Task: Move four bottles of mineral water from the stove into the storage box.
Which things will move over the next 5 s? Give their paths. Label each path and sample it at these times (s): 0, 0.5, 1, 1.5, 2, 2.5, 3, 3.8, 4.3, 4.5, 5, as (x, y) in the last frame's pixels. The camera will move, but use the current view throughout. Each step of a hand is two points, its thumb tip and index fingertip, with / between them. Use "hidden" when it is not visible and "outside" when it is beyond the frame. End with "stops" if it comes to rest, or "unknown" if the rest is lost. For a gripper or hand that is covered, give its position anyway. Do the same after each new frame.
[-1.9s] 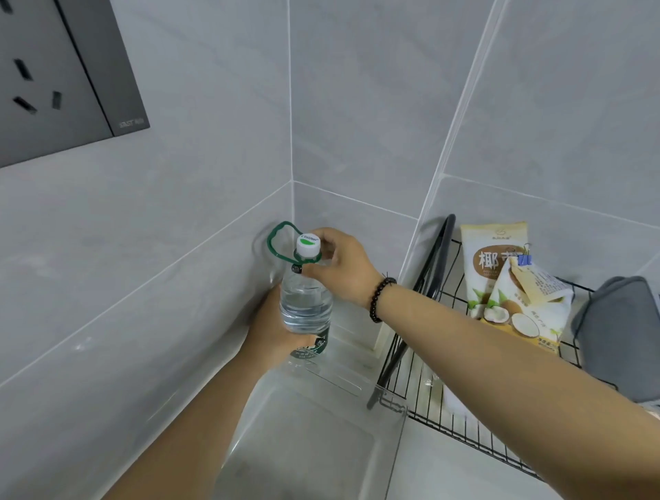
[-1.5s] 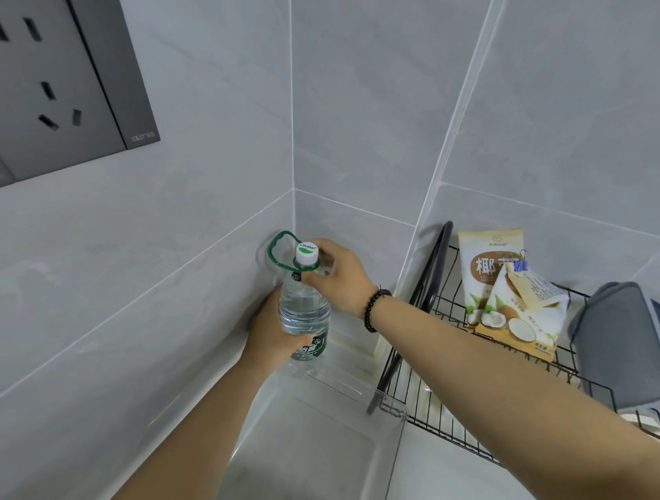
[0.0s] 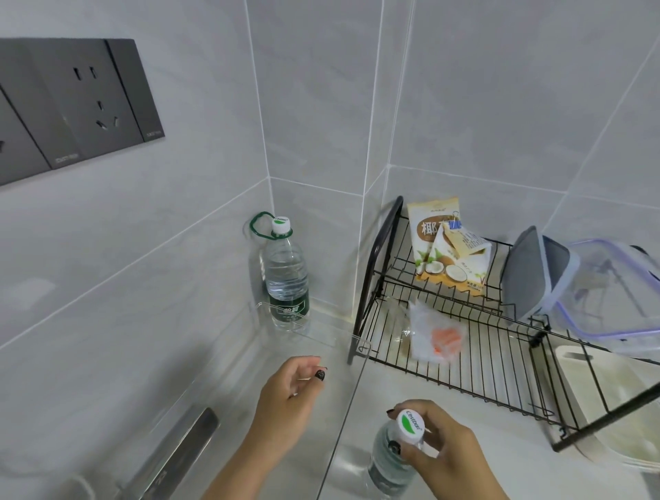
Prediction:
small water bottle with white cap: (395, 456) (382, 354) (324, 261) (323, 301) (324, 310) (325, 310) (325, 310) (325, 310) (325, 310) (325, 310) hidden
left hand: (321, 378)/(323, 365) (322, 373)/(323, 358) (295, 360)/(296, 349) (285, 371)/(285, 359) (286, 374)/(289, 366) (287, 372)/(289, 362) (301, 396)/(303, 379) (300, 481)/(311, 458) outside outside unknown
right hand: (396, 456)/(389, 422) (372, 330)/(366, 289) (310, 234)/(317, 210) (320, 276)/(322, 263) (321, 288)/(324, 275) (318, 285)/(323, 260) (355, 352)/(347, 327) (384, 458)/(386, 426) outside outside unknown

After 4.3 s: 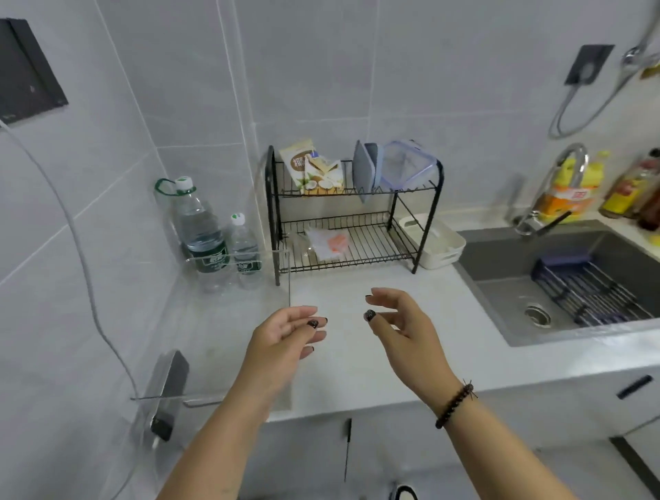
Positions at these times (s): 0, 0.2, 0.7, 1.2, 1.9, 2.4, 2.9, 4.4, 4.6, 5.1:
left hand: (312, 324)/(319, 312) (384, 332)/(394, 320) outside outside outside unknown
right hand: (371, 313)/(370, 293) (460, 333)/(460, 310) outside unknown

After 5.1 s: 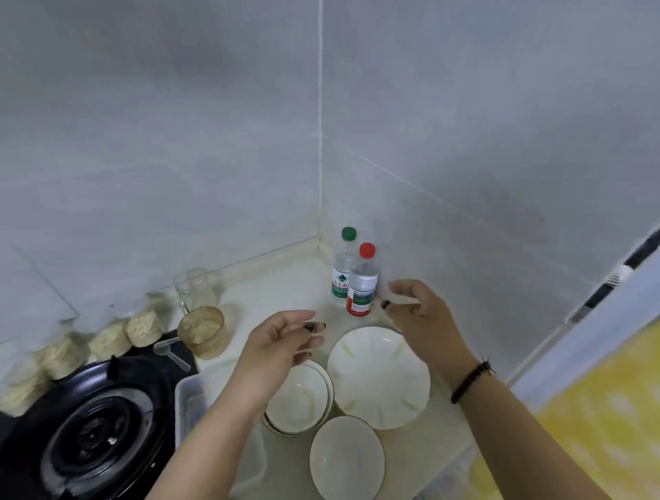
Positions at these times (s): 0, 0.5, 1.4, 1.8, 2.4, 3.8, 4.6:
water bottle with red cap and label: (362, 283) (361, 285) (314, 298) (292, 321) (285, 343) (243, 396) outside
water bottle with green cap and label: (344, 266) (344, 266) (344, 266) (344, 266) (344, 266) (271, 300) outside
left hand: (302, 332)/(315, 319) (278, 306)/(284, 292) (282, 291)/(290, 283) (270, 283)/(305, 280) (251, 298)/(299, 318) (195, 361)/(245, 355) outside
right hand: (384, 302)/(387, 287) (356, 264)/(365, 252) (314, 249)/(310, 242) (282, 246)/(278, 245) (326, 227)/(332, 220) (262, 241)/(259, 238) outside

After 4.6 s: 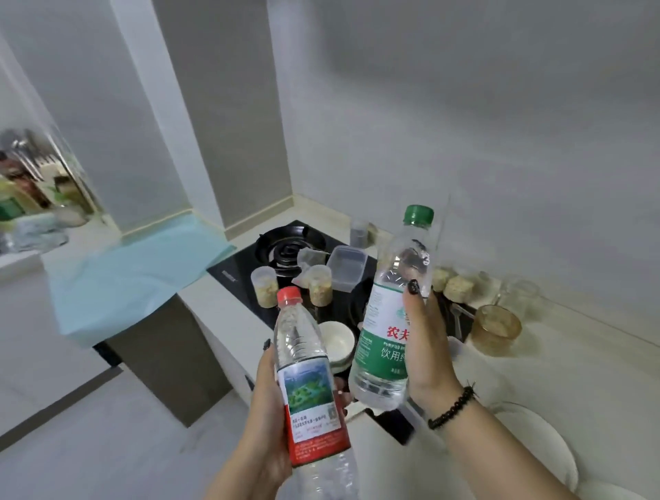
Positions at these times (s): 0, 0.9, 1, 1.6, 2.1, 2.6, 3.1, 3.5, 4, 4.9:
water bottle with red cap and label: (310, 400) outside outside outside outside outside outside outside outside outside
water bottle with green cap and label: (392, 311) (19, 362) outside outside outside outside outside outside outside outside
left hand: (287, 336)/(329, 369) outside outside outside outside outside outside outside outside outside
right hand: (399, 287)/(393, 269) outside/(13, 332) outside outside outside outside outside outside outside outside

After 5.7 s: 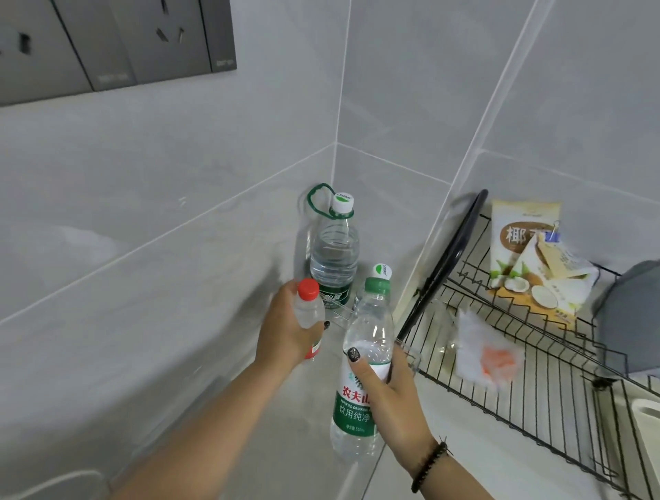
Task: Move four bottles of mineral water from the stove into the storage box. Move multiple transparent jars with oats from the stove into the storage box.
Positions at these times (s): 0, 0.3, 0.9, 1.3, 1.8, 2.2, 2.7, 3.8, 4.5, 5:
water bottle with red cap and label: (308, 322) (305, 317) (300, 304) (300, 304) (300, 304) (300, 304) (300, 304) (300, 304) (300, 304) hidden
water bottle with green cap and label: (364, 371) (355, 370) (349, 367) (349, 368) (342, 343) stops
left hand: (325, 323)/(310, 288) (318, 313)/(309, 284) (344, 316)/(351, 297) (360, 343)/(369, 313) (354, 316)/(362, 295) (353, 318)/(361, 298) (350, 334)/(349, 290) outside/(481, 477) outside unknown
right hand: (348, 358)/(359, 339) (329, 381)/(361, 333) (323, 378)/(359, 336) (323, 378)/(360, 339) (350, 369)/(373, 326) (352, 369)/(374, 327) (356, 367)/(367, 335) outside outside unknown

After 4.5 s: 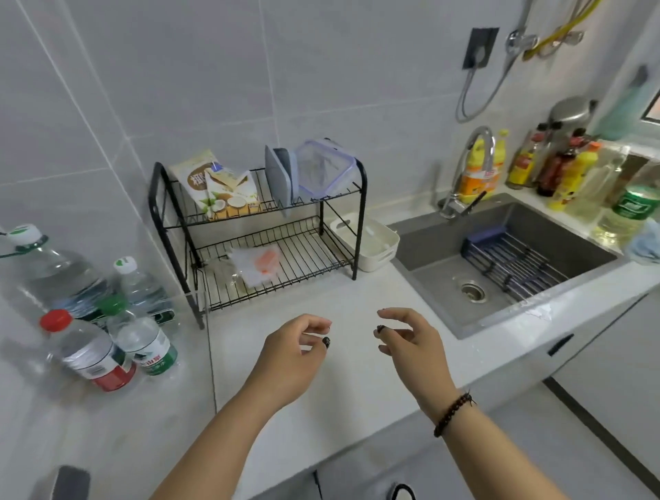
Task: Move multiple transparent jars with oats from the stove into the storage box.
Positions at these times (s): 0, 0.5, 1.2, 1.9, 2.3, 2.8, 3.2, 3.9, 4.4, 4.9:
left hand: (320, 339)/(334, 326) (450, 354)/(473, 346) outside outside outside outside outside outside outside outside
right hand: (384, 332)/(376, 317) (545, 368)/(540, 349) outside outside outside outside unknown

